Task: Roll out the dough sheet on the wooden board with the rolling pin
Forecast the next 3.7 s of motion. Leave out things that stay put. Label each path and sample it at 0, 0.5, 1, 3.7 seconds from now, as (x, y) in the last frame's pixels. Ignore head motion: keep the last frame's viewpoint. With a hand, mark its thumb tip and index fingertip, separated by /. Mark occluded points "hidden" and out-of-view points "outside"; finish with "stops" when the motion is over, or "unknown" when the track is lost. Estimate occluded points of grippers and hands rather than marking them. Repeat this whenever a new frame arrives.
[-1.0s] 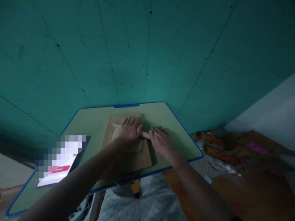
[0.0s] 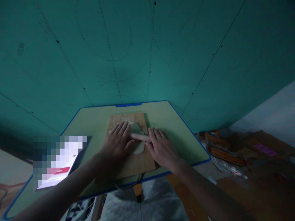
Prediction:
wooden rolling pin: (136, 136) (140, 128) (139, 131) (104, 198)
left hand: (134, 138)/(131, 124) (140, 121)/(136, 114) (130, 133)/(138, 122) unknown
right hand: (146, 140)/(148, 128) (149, 116)/(151, 116) (159, 112)/(159, 110) unknown

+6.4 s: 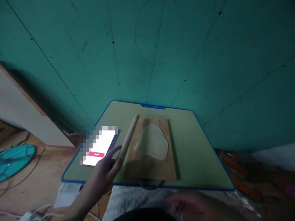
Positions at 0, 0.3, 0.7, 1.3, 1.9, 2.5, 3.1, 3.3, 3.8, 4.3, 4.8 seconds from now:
wooden rolling pin: (128, 141) (155, 147) (160, 151) (156, 150) (163, 149) (159, 149) (146, 154) (149, 152) (158, 156) (142, 148) (144, 149)
left hand: (124, 156)/(123, 148) (149, 179)/(146, 159) (161, 184)/(165, 166) (154, 185)/(165, 167) (175, 189)/(176, 177) (155, 186)/(163, 173) (134, 177)/(135, 156) (135, 176)/(140, 157) (139, 183)/(149, 164) (135, 161)/(134, 147) (142, 142)/(136, 133)
right hand: (179, 199)/(167, 191) (167, 130)/(165, 121) (160, 132)/(152, 126) (146, 128)/(143, 124) (151, 130)/(149, 121) (145, 128)/(142, 122) (134, 126)/(133, 119) (146, 132)/(143, 122) (157, 140)/(153, 130) (141, 130)/(140, 120) (153, 149)/(154, 135)

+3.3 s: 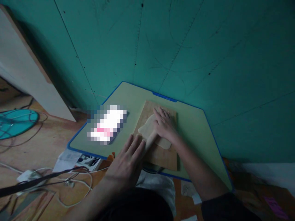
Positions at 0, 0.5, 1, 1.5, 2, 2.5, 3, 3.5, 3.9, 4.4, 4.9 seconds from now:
wooden rolling pin: (149, 141) (159, 148) (146, 136) (152, 137) (154, 140) (159, 133) (158, 124) (160, 133) (156, 121) (163, 131) (155, 124)
left hand: (140, 160)/(149, 142) (143, 166)/(156, 151) (142, 145)/(142, 132) (151, 128)/(145, 118) (150, 129)/(148, 120) unknown
right hand: (155, 120)/(153, 109) (165, 130)/(162, 120) (150, 117)/(150, 107) (160, 138)/(163, 124) (158, 151)/(163, 133) (164, 134)/(168, 123) (168, 115)/(171, 110) (169, 128)/(170, 120) (167, 107)/(166, 103) (172, 121)/(170, 114) (156, 105)/(153, 99)

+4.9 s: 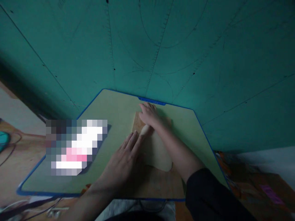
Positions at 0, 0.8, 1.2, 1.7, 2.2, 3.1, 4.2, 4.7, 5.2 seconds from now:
wooden rolling pin: (142, 134) (139, 141) (151, 146) (137, 148) (134, 166) (138, 151) (142, 149) (110, 146) (109, 149)
left hand: (138, 153)/(144, 137) (140, 173)/(150, 160) (167, 180)/(167, 165) (137, 180)/(149, 167) (116, 177)/(129, 155) (131, 138)/(130, 134) (125, 149)/(124, 146) (114, 160)/(110, 156) (112, 161)/(111, 155)
right hand: (142, 112)/(139, 106) (136, 110)/(135, 105) (148, 115)/(145, 110) (138, 117)/(134, 111) (155, 143)/(151, 134) (148, 137)/(146, 126) (171, 145)/(168, 136) (152, 128)/(149, 121) (153, 124)/(151, 126)

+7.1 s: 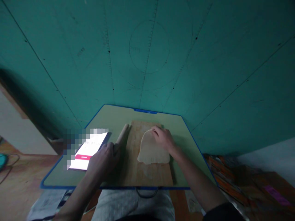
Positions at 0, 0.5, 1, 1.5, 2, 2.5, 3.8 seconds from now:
wooden rolling pin: (118, 144) (117, 150) (117, 150) (117, 150) (122, 148) (148, 157) (159, 159)
pale dough sheet: (153, 148) (152, 147) (144, 155) stops
left hand: (117, 149)/(114, 152) (146, 138)/(142, 143) (124, 146)/(131, 143) (134, 169)/(138, 154) (116, 159)/(115, 159) (133, 173)/(138, 164) (139, 196)/(160, 174)
right hand: (151, 131)/(149, 132) (148, 122)/(150, 125) (155, 146)/(154, 148) (147, 164)/(147, 147) (157, 161)/(151, 148) (142, 125)/(141, 126) (145, 133)/(145, 126)

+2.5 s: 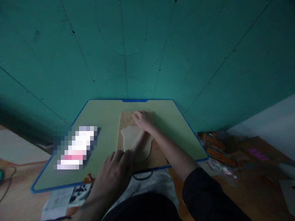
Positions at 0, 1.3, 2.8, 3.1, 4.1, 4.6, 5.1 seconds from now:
wooden rolling pin: (138, 144) (148, 144) (144, 141) (146, 144) (139, 126) (141, 129) (130, 129)
left hand: (128, 161)/(132, 152) (136, 180)/(152, 157) (135, 135)/(131, 128) (140, 148)/(133, 134) (134, 118)/(128, 116) (144, 156)/(146, 139) (133, 155)/(137, 138)
right hand: (133, 115)/(132, 116) (137, 122)/(136, 115) (158, 127)/(153, 124) (157, 140)/(155, 135) (149, 113)/(149, 111) (153, 121)/(151, 119) (134, 115)/(131, 111)

